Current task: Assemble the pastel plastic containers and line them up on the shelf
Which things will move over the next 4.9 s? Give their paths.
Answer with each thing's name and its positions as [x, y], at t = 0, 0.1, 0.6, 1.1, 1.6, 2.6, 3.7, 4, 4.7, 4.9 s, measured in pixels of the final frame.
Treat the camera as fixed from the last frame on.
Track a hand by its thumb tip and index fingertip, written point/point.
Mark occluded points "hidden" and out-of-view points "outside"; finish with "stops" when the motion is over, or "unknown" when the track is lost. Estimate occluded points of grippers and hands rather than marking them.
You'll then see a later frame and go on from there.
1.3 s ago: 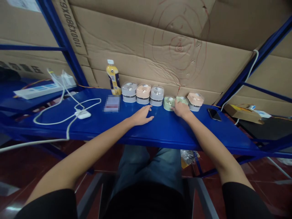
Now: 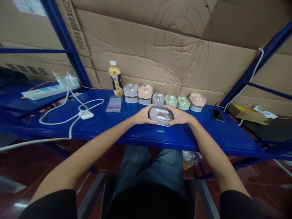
grey container with clear lid: [161, 115] [160, 115] [162, 115] [155, 106] [160, 114] [160, 115] [183, 96] [185, 98] stops
grey container with clear lid: [158, 99] [158, 99] [158, 99] [158, 99] [158, 99] [158, 99] [158, 99] [157, 100] [158, 116] [160, 117]
left hand: [158, 124]/[158, 106] [158, 125]/[158, 106] [159, 121]/[160, 116] [152, 112]/[151, 105] [160, 124]/[157, 104] [159, 126]/[157, 105] [155, 114]/[154, 105] [154, 114]/[153, 105] [157, 125]/[155, 101] [157, 124]/[155, 102]
right hand: [165, 126]/[160, 108] [161, 126]/[158, 107] [174, 108]/[176, 102] [173, 111]/[174, 102] [158, 121]/[156, 107] [157, 122]/[155, 108] [174, 94]/[182, 91] [154, 107]/[156, 96] [155, 122]/[154, 106] [157, 119]/[155, 106]

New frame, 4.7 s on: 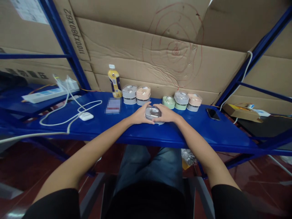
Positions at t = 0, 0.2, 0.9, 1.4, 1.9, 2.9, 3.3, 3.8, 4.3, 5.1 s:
grey container with clear lid: [154, 113] [156, 114] [150, 108] [157, 114] [157, 114] [155, 114] [155, 112] [156, 103] [157, 100] [157, 100]
peach container with clear lid: [143, 93] [143, 93] [143, 93] [143, 93] [143, 93] [143, 93] [143, 93] [145, 93] [145, 94] [156, 115]
left hand: [155, 124]/[153, 102] [155, 124]/[153, 102] [150, 111]/[147, 110] [157, 122]/[154, 109] [157, 124]/[154, 103] [154, 124]/[154, 103] [151, 116]/[150, 103] [150, 100]/[149, 90] [149, 97]/[150, 90] [156, 124]/[156, 107]
right hand: [153, 121]/[151, 107] [155, 119]/[153, 107] [168, 108]/[170, 102] [162, 117]/[158, 104] [157, 122]/[153, 108] [153, 120]/[153, 107] [157, 121]/[156, 106] [161, 107]/[160, 105] [154, 112]/[156, 110] [154, 123]/[154, 108]

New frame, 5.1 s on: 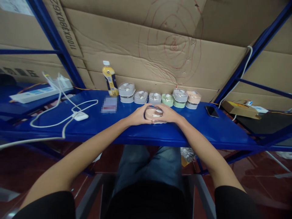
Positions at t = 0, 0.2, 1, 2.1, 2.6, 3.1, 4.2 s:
peach container with clear lid: [154, 114] [154, 114] [153, 111] [155, 113] [168, 92] stops
grey container with clear lid: [141, 97] [141, 97] [141, 97] [141, 97] [141, 97] [143, 97] [161, 113]
left hand: [154, 123]/[154, 106] [152, 121]/[154, 105] [150, 116]/[150, 105] [154, 120]/[153, 104] [171, 96]/[162, 87] [156, 92]/[154, 89] [158, 123]/[158, 104]
right hand: [152, 122]/[152, 107] [157, 112]/[158, 102] [162, 111]/[163, 100] [156, 113]/[155, 102] [189, 87]/[180, 91] [187, 88]/[178, 92] [157, 115]/[159, 106]

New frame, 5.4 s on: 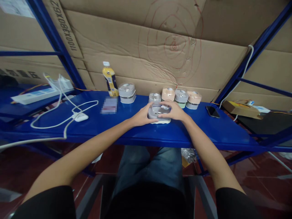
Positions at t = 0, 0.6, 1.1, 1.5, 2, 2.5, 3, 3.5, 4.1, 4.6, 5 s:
grey container with clear lid: [159, 112] [160, 114] [159, 114] [141, 110] [143, 98] stops
grey container with clear lid: [127, 90] [127, 90] [127, 90] [127, 90] [127, 90] [129, 90] [159, 110] [159, 114] [150, 108] [158, 113] [157, 114]
left hand: [158, 121]/[155, 102] [159, 124]/[157, 102] [160, 124]/[159, 106] [144, 118]/[134, 106] [147, 103]/[140, 96] [136, 91]/[123, 85] [156, 117]/[156, 98] [156, 121]/[160, 112] [148, 114]/[148, 104] [158, 123]/[156, 103] [157, 125]/[157, 104]
right hand: [158, 116]/[158, 105] [155, 121]/[153, 108] [156, 122]/[154, 108] [160, 106]/[160, 101] [160, 106]/[159, 106] [159, 107]/[158, 109] [156, 117]/[159, 97] [166, 105]/[167, 101] [167, 107]/[169, 101] [155, 121]/[153, 106] [155, 120]/[152, 107]

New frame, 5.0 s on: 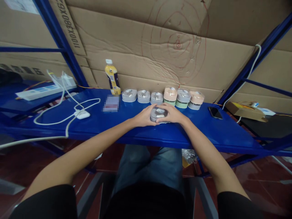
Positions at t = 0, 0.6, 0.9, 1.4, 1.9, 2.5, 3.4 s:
grey container with clear lid: [159, 114] [157, 91] stops
grey container with clear lid: [129, 95] [129, 95] [129, 95] [130, 91] [165, 111] [163, 115] [162, 112]
left hand: [158, 124]/[159, 104] [163, 93]/[152, 86] [151, 88]/[146, 86] [135, 95]/[124, 88] [159, 122]/[165, 104] [160, 122]/[163, 112] [159, 121]/[158, 101]
right hand: [156, 120]/[154, 106] [180, 93]/[173, 97] [179, 93]/[173, 97] [178, 94]/[173, 99] [159, 121]/[161, 98] [169, 107]/[172, 100] [162, 117]/[160, 103]

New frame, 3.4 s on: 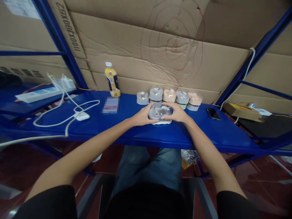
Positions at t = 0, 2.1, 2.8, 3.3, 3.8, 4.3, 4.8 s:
grey container with clear lid: [182, 97] [175, 96] [170, 96] stops
grey container with clear lid: [155, 101] [148, 103] [143, 103] stops
peach container with clear lid: [169, 95] [162, 95] [157, 94] stops
grey container with clear lid: [143, 98] [136, 101] [131, 101] stops
grey container with clear lid: [156, 93] [148, 93] [143, 92] stops
grey container with clear lid: [160, 113] [136, 92] [131, 91] stops
peach container with clear lid: [195, 99] [187, 98] [181, 96] [194, 84] [157, 114] [158, 117] [149, 106]
green container with clear lid: [182, 106] [173, 105] [168, 105] stops
grey container with clear lid: [193, 108] [185, 106] [179, 105] [181, 102] stops
left hand: [158, 122]/[157, 103] [132, 88]/[129, 89] [129, 87]/[122, 84] [158, 103]/[157, 93] [154, 124]/[155, 103] [156, 125]/[158, 106] [147, 112]/[147, 109]
right hand: [161, 118]/[159, 104] [190, 95]/[188, 97] [176, 100]/[186, 93] [188, 92]/[198, 83] [163, 125]/[157, 107] [161, 116]/[161, 105] [174, 116]/[173, 107]

